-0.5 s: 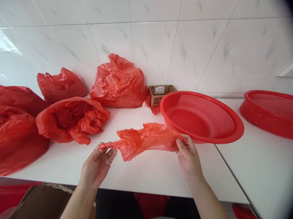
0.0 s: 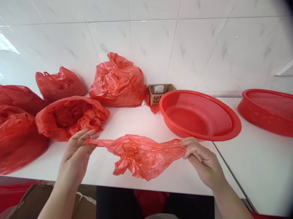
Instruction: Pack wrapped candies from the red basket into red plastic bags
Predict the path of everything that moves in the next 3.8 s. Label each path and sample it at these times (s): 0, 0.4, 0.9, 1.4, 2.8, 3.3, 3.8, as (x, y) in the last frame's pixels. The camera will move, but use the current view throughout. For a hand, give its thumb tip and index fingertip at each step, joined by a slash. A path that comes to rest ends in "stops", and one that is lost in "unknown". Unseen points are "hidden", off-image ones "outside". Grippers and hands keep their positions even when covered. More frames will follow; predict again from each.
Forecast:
red plastic bag: (141, 156) (146, 168) (142, 159) (133, 155) (143, 154) stops
red perforated plastic basket: (269, 112) (269, 112) (269, 112) (269, 112) (269, 112) outside outside
left hand: (91, 143)/(87, 135) (137, 157)/(142, 143) (131, 149)/(139, 153) (122, 152)/(132, 156) (124, 170)/(127, 158) unknown
right hand: (187, 153)/(185, 161) (174, 172)/(170, 185) (162, 157)/(151, 159) (142, 159)/(133, 152) (202, 143)/(191, 134) (265, 119)/(277, 112) (283, 114)/(278, 115)

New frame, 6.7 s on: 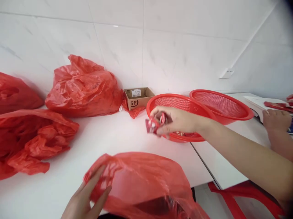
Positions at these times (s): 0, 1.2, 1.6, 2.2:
handful of small red wrapped candies: (157, 123) (136, 159) stops
handful of red and gold wrapped candies: (181, 133) (181, 133) (169, 129) (151, 137)
right hand: (157, 134)/(152, 122) (163, 124)/(158, 114) (174, 137)/(164, 128) (152, 134)/(142, 126)

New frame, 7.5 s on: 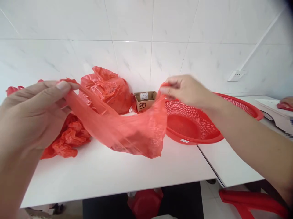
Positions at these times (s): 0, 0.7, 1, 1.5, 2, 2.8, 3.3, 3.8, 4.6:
red plastic bag: (133, 133) (123, 145) (124, 147) (129, 138) (125, 152) (128, 155) (130, 157) (126, 157) (123, 164)
left hand: (67, 87)/(76, 92) (134, 110)/(134, 114) (127, 103)/(125, 115) (122, 125)/(128, 125) (114, 131)/(119, 130) (110, 127)/(122, 127) (127, 132)/(130, 135) (123, 132)/(127, 134) (121, 138)/(123, 132)
right hand: (160, 87)/(166, 92) (103, 98)/(109, 100) (125, 107)/(126, 106) (127, 111)/(120, 109) (133, 116)/(137, 125) (125, 108)/(130, 118) (111, 123)/(111, 128) (122, 121)/(123, 121) (126, 141)/(124, 131)

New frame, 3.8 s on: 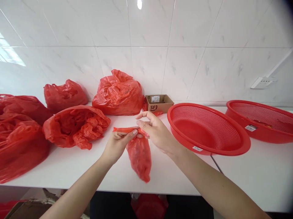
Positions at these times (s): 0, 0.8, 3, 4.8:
red plastic bag: (140, 155) (136, 162) outside hidden
left hand: (137, 130)/(141, 133) (134, 136)/(137, 131) outside unknown
right hand: (138, 120)/(138, 120) (139, 140)/(138, 130) (122, 173)/(119, 175) (226, 154)/(220, 146)

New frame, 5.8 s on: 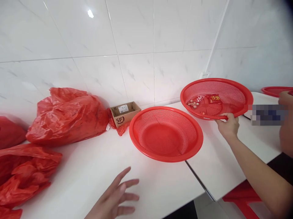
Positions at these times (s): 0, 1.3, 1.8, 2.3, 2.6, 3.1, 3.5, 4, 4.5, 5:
red plastic bag: hidden hidden hidden hidden outside (6, 192) outside (71, 191) (95, 167) (104, 164)
red perforated plastic basket: (216, 99) (209, 103) (199, 102) (143, 125) (151, 129) stops
red perforated plastic basket: (166, 134) (166, 134) (166, 134) (188, 113) (173, 117) stops
right hand: (215, 117)/(221, 116) (228, 120)/(237, 120) (222, 123)/(229, 118) (179, 142)/(183, 135) (172, 146)/(175, 139) (144, 191)/(147, 182) unknown

